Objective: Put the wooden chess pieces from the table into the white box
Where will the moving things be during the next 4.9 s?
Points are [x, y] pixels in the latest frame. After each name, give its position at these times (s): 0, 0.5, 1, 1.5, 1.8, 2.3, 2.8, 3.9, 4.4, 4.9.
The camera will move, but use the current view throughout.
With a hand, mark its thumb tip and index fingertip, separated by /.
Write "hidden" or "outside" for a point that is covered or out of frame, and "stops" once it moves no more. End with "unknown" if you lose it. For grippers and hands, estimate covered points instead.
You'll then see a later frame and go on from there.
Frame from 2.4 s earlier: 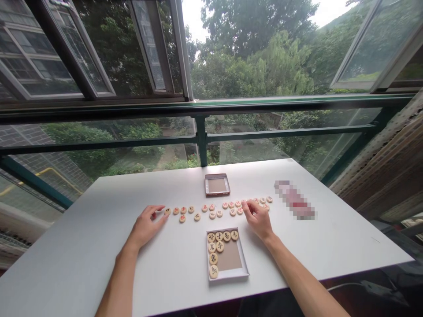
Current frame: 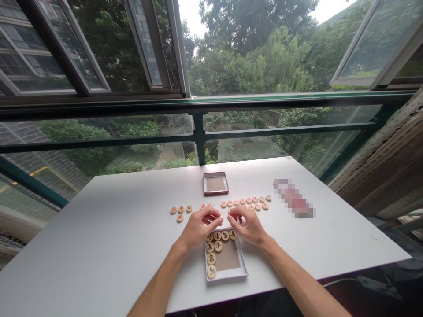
round wooden chess piece with black character: [220, 218] [223, 220] [224, 223] [224, 220] [225, 222] [232, 215] [226, 251] [228, 247] stops
left hand: [223, 221]/[221, 217] [223, 222]/[225, 215] [224, 224]/[226, 218] [223, 222]/[225, 219] [223, 224]/[227, 220] [222, 229]/[222, 230] stops
right hand: [230, 217]/[230, 219] [230, 218]/[229, 220] [231, 217]/[232, 224] [228, 223]/[227, 221] [228, 225]/[226, 222] [236, 219]/[231, 217] [230, 249]/[228, 250] [236, 254]/[227, 250] [231, 255]/[223, 244] [267, 211]/[265, 202]

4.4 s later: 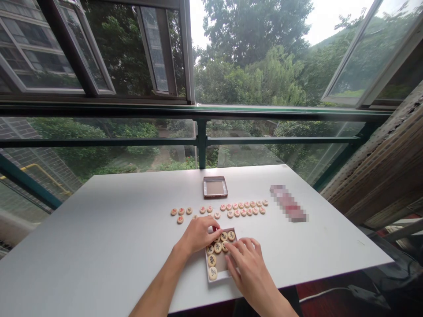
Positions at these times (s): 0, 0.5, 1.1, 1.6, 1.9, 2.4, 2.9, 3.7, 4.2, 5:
round wooden chess piece with black character: [230, 214] [230, 214] [230, 214] [230, 214] [230, 214] [230, 214] [231, 216] [234, 222] [234, 219] [223, 220]
left hand: [221, 229]/[220, 233] [221, 229]/[219, 233] [220, 226]/[218, 232] [222, 229]/[219, 233] [222, 230]/[220, 234] [223, 230]/[220, 234] [222, 230]/[220, 234] [222, 230]/[219, 234] [222, 225]/[220, 230] [223, 221]/[223, 230]
right hand: [231, 256]/[223, 245] [265, 214]/[263, 206] [271, 211]/[264, 203] [242, 223]/[232, 214] [239, 223]/[229, 215] [238, 225]/[229, 217] [238, 225]/[230, 219] [237, 226]/[232, 221] [237, 223]/[234, 212] [227, 228]/[224, 220]

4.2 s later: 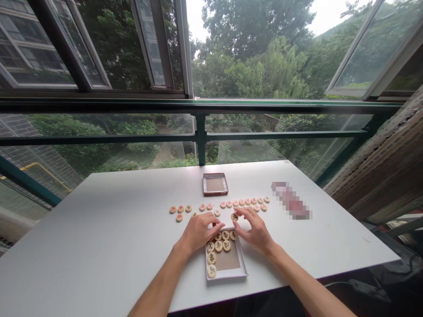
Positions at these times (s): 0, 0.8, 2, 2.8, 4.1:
round wooden chess piece with black character: [235, 217] [223, 218] [226, 220] stops
left hand: [222, 223]/[221, 228] [223, 219]/[224, 228] [224, 225]/[227, 218] [225, 227]/[229, 219] [223, 226]/[226, 219]
right hand: [238, 221]/[234, 210] [228, 227]/[224, 218] [229, 220]/[227, 218] [231, 219]/[228, 222] [231, 221]/[226, 216]

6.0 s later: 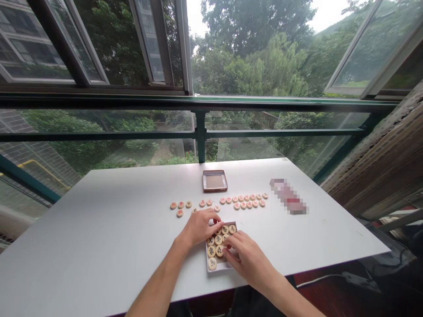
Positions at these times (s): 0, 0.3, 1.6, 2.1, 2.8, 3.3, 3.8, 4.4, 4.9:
round wooden chess piece with black character: [258, 196] [258, 196] [258, 196] [258, 196] [261, 192] [271, 196] [271, 201] [261, 217] [232, 216]
left hand: [222, 222]/[221, 226] [222, 222]/[220, 226] [219, 216]/[216, 225] [219, 214]/[215, 225] [219, 215]/[214, 225] [219, 214]/[213, 225] [219, 214]/[214, 225] [219, 214]/[216, 224] [222, 218]/[224, 214]
right hand: [228, 250]/[226, 252] [225, 257]/[225, 250] [271, 197]/[268, 194] [270, 199]/[265, 195] [267, 196]/[260, 191] [273, 201]/[270, 195] [274, 207]/[271, 201] [261, 221]/[257, 213] [233, 220]/[228, 213]

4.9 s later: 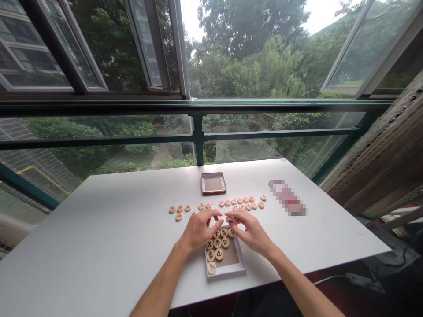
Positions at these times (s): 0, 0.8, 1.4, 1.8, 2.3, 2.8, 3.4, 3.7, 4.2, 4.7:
round wooden chess piece with black character: [230, 219] [225, 218] [224, 218] [224, 219] [225, 218] [228, 220] [235, 238] stops
left hand: [221, 221]/[222, 217] [222, 217]/[226, 218] [222, 220]/[223, 222] [222, 218]/[225, 221] [222, 219]/[226, 217] [223, 223]/[226, 221] [222, 224]/[221, 226] stops
right hand: [232, 223]/[226, 216] [227, 223]/[225, 218] [227, 224]/[224, 216] [226, 225]/[223, 218] [227, 224]/[223, 214] [230, 221]/[229, 220] [235, 237]/[236, 239] [235, 240]/[234, 245] [234, 240]/[235, 246] [238, 244]/[234, 243]

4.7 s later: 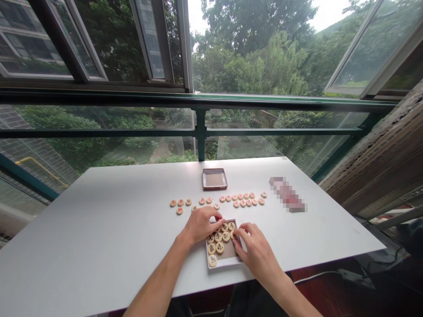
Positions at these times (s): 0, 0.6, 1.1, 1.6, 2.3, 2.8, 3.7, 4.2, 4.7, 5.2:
round wooden chess piece with black character: hidden hidden hidden [210, 208] [210, 208] [213, 206] [220, 207] [223, 213] [227, 214] [227, 213]
left hand: [223, 219]/[222, 222] [224, 219]/[222, 222] [215, 206]/[217, 207] [188, 190]/[187, 190] [197, 211]/[200, 205] [219, 205]/[219, 205] [224, 212]/[226, 205] [227, 213]/[224, 212] [226, 213]/[229, 211] [226, 213]/[229, 210]
right hand: [238, 238]/[235, 237] [238, 238]/[234, 234] [244, 221]/[241, 222] [239, 209]/[235, 210] [241, 208]/[238, 209] [241, 206]/[239, 208] [231, 207]/[228, 207] [229, 218]/[227, 213] stops

